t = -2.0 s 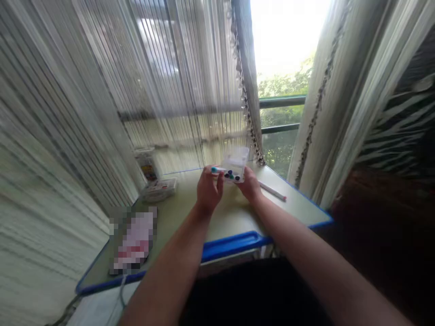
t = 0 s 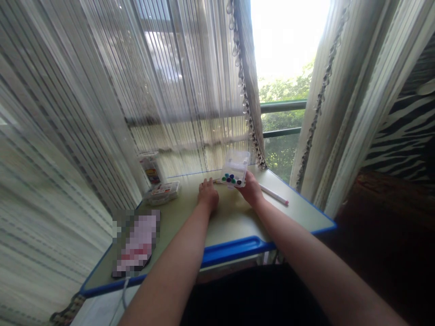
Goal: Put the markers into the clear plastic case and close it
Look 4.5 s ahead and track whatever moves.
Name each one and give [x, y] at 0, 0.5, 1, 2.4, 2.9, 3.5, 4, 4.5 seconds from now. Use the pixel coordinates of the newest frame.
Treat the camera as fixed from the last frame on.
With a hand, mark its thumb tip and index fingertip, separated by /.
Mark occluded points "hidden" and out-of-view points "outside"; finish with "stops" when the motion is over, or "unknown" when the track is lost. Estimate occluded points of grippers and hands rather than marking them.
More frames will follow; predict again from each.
white marker with yellow cap: hidden hidden hidden [223, 187] [222, 186] [217, 186] [211, 168] [221, 170]
left hand: [213, 191]/[213, 180] [220, 190]/[217, 181] [224, 191]/[220, 182] [219, 190]/[221, 187] [219, 191]/[218, 188] [218, 186]/[218, 185] [211, 172]/[211, 168] [223, 174]/[223, 166]

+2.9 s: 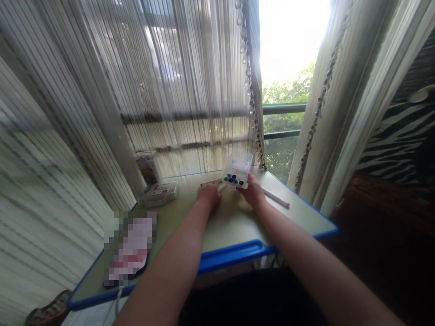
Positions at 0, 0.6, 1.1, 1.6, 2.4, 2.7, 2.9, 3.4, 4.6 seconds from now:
white marker with yellow cap: [222, 187] [217, 187] [211, 168] [224, 170] [229, 172] [231, 172] [231, 172] [234, 173] hidden
left hand: [219, 192]/[218, 189] [218, 187]/[217, 186] [212, 172]/[212, 168] [225, 175]/[226, 167] [230, 178]/[231, 170] [232, 177]/[230, 166] [232, 178]/[231, 167] [234, 178]/[233, 173] [216, 177]/[219, 171]

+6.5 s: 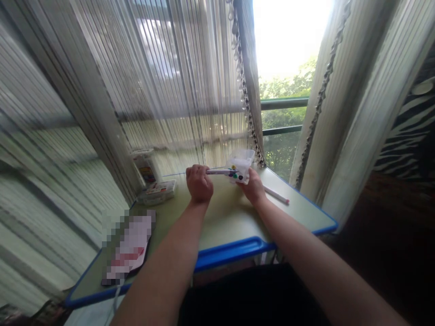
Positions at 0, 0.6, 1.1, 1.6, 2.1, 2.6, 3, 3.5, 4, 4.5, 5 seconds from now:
clear plastic marker case: [241, 168] [239, 169] [237, 169] [237, 170] [234, 172] [235, 172] [233, 174] [227, 177] [225, 173] stops
white marker with red cap: [213, 171] [222, 171] [230, 174] [237, 176] hidden hidden hidden hidden hidden hidden hidden
white marker with pink cap: [276, 195] [276, 195] [276, 195] [276, 195] [276, 195] [276, 195] [276, 195] [275, 195] [249, 192] [249, 191] [251, 181]
left hand: [203, 171]/[210, 172] [211, 170]/[216, 168] [223, 174]/[229, 169] [222, 178]/[228, 169] [238, 190]/[221, 162] [238, 188]/[223, 163] [234, 186]/[227, 168] [226, 184]/[221, 175] stops
right hand: [237, 181]/[242, 168] [237, 181]/[242, 168] [237, 183]/[242, 168] [237, 183]/[241, 168] [236, 185]/[239, 170] [233, 184]/[234, 174] [231, 187]/[233, 174] [250, 186]/[250, 177] [244, 183]/[238, 179] [246, 184]/[242, 179] [253, 180]/[253, 169]

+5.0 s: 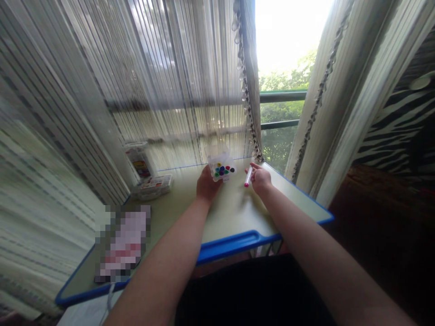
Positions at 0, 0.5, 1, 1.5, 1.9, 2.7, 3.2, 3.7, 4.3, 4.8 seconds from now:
white marker with pink cap: [249, 176] [247, 173] [246, 162] [257, 172] [246, 175] [248, 172] [244, 171] [241, 170] [237, 170] [236, 169]
right hand: [251, 174]/[250, 163] [248, 176]/[248, 162] [242, 165]/[246, 161] [241, 166]/[243, 169] [231, 172]/[236, 170] [235, 171]/[241, 170] [237, 171]/[237, 170] [235, 169]/[235, 167] [241, 168]/[236, 168] [237, 168]/[237, 167]

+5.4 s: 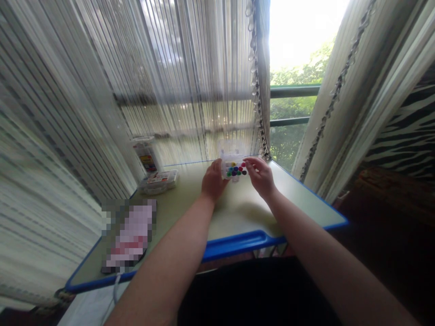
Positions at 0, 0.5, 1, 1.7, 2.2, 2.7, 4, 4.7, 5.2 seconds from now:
right hand: [246, 162]/[243, 162] [255, 155]/[246, 157] [248, 157]/[244, 160] [262, 155]/[253, 156] [255, 159]/[250, 157] [235, 175]/[245, 149] [232, 181]/[240, 154] [231, 183]/[241, 156] [231, 182]/[242, 157]

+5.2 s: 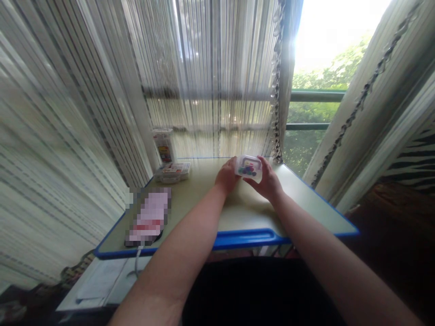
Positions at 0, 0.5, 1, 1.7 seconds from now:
clear plastic marker case: [248, 168] [245, 168] [248, 168] [257, 162]
left hand: [242, 172]/[239, 161] [241, 172]/[239, 165] [241, 175]/[239, 161] [256, 176]/[251, 150]
right hand: [243, 179]/[256, 156] [242, 178]/[254, 156] [243, 178]/[257, 155] [261, 167]/[269, 158]

